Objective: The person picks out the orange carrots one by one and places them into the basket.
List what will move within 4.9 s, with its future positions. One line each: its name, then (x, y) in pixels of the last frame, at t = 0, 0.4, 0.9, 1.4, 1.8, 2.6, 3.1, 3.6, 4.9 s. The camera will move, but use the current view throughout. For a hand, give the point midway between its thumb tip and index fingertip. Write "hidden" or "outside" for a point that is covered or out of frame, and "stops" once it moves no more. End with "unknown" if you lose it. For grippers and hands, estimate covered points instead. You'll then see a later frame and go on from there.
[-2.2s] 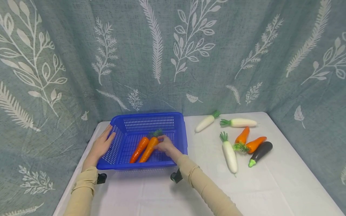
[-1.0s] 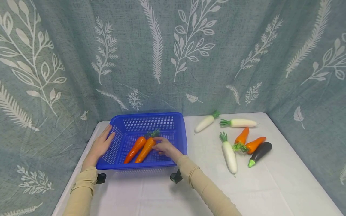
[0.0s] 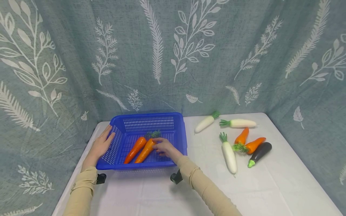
right hand: (146, 143) (147, 143) (146, 140) (148, 137) (151, 135) (161, 131) (171, 127) (184, 125) (217, 125)

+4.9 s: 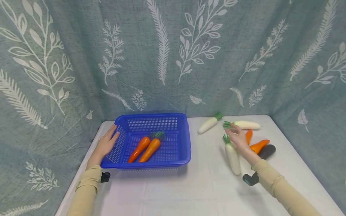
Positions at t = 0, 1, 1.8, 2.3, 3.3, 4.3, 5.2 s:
stubby orange carrot with leafy top: (248, 137) (245, 139) (238, 138) (238, 139) (238, 139) (240, 135) (242, 129)
right hand: (221, 126) (239, 130) (227, 135) (227, 135) (228, 135) (230, 130) (232, 124)

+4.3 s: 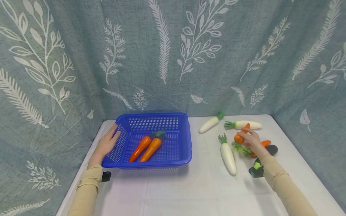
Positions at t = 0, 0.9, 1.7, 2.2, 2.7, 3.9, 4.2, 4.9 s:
stubby orange carrot with leafy top: (242, 134) (244, 129) (238, 130) (231, 128) (223, 126) (203, 125) (196, 124) (183, 127)
right hand: (232, 130) (233, 124) (228, 125) (222, 124) (214, 123) (195, 122) (188, 122) (174, 125)

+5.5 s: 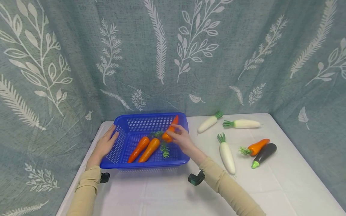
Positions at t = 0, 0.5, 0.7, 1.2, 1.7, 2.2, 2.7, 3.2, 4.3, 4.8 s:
stubby orange carrot with leafy top: (170, 131) (168, 137) (167, 139) (162, 144) (160, 145) (153, 147) stops
right hand: (163, 128) (159, 133) (158, 135) (153, 140) (152, 144) (148, 148) (148, 149) (148, 148) (150, 143) (153, 138)

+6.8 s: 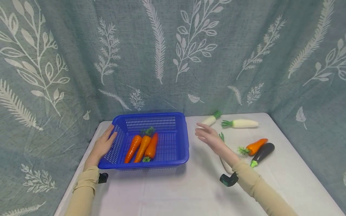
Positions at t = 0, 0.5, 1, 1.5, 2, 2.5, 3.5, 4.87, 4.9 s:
stubby orange carrot with leafy top: (256, 146) (256, 146) (256, 146) (256, 146) (253, 143) (246, 140) (246, 140) (247, 133) (247, 133)
right hand: (190, 127) (207, 125) (229, 127) (244, 132) (242, 136) (237, 138) (235, 137) (238, 130) (238, 130)

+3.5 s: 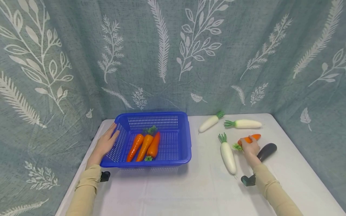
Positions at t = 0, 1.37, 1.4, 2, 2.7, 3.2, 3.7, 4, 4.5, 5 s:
stubby orange carrot with leafy top: (249, 140) (251, 134) (251, 134) (250, 129) (246, 128) (239, 126) (231, 126) (226, 125) (217, 125) (208, 125)
right hand: (238, 137) (241, 130) (241, 130) (240, 126) (236, 125) (230, 124) (222, 123) (218, 123) (209, 123) (200, 124)

